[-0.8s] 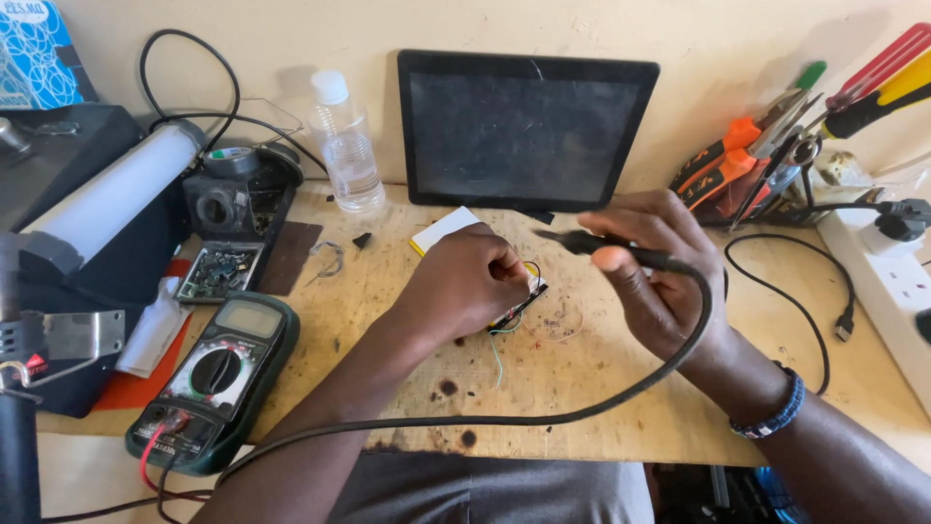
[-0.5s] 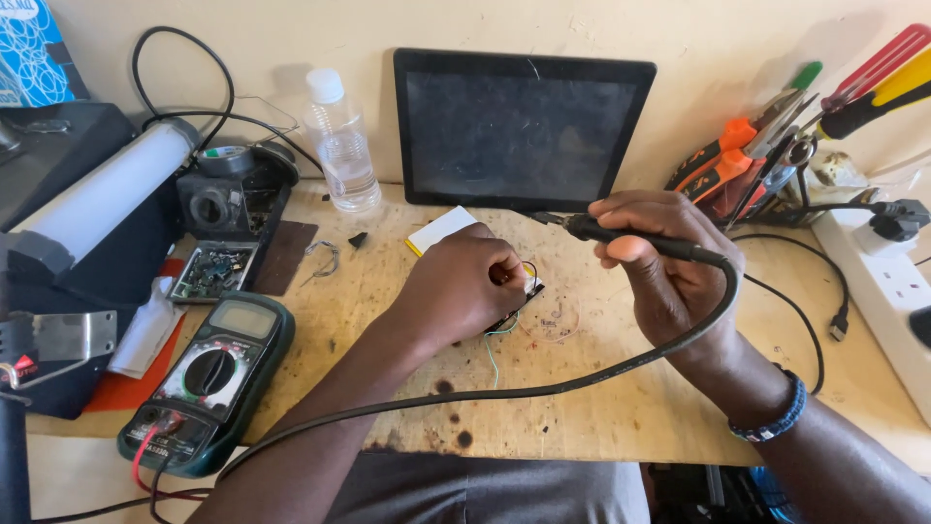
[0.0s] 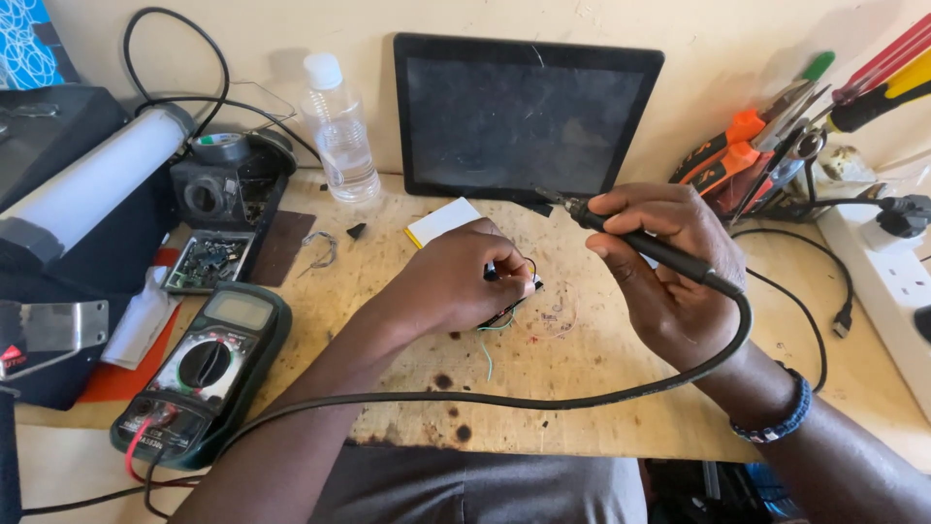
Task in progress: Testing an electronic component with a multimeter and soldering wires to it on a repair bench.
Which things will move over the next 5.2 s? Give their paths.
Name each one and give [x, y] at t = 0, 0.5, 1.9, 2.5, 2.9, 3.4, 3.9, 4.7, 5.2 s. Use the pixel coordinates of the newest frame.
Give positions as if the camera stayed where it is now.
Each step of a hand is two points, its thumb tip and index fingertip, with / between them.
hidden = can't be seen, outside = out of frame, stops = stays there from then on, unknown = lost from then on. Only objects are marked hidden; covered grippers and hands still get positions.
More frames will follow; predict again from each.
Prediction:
black corded soldering iron: [628, 236] [629, 248] [542, 263] [545, 258] [547, 257] [546, 256] [546, 256] [661, 247] [634, 267]
left hand: [527, 280]/[524, 291] [518, 283]/[516, 291] [529, 303]/[515, 297] [522, 301]/[519, 289] [528, 294]/[521, 278] [528, 289]/[513, 284] [525, 282]/[512, 281] [507, 296]/[507, 307] [506, 299]/[507, 307]
right hand: [596, 237]/[617, 227] [604, 248]/[620, 237] [543, 293]/[512, 278] [541, 289]/[513, 273] [533, 290]/[508, 270] [534, 289]/[511, 267] [533, 287]/[511, 266] [664, 241]/[631, 222] [630, 254]/[601, 272]

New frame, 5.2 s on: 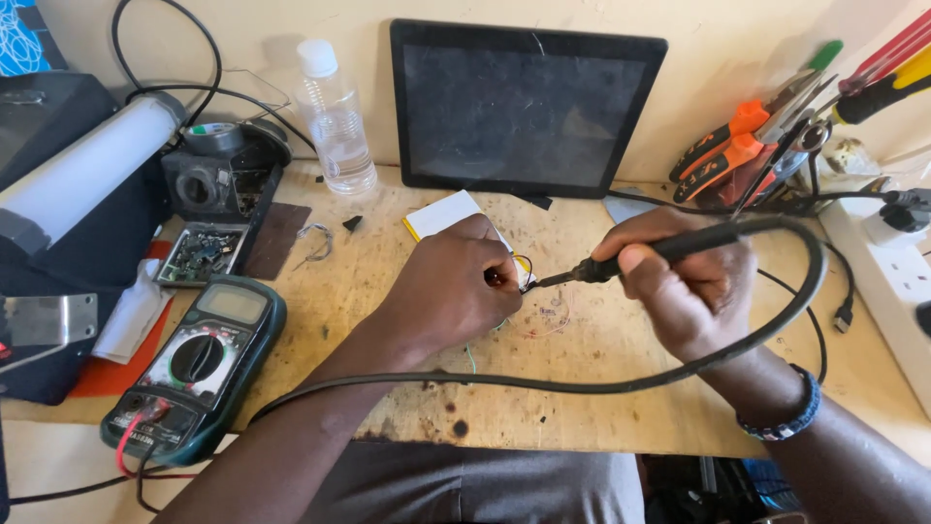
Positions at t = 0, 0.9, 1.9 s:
black corded soldering iron: [633, 259] [623, 272] [618, 278]
right hand: [629, 245]/[599, 264] [599, 270]/[579, 274] [593, 275]/[575, 282]

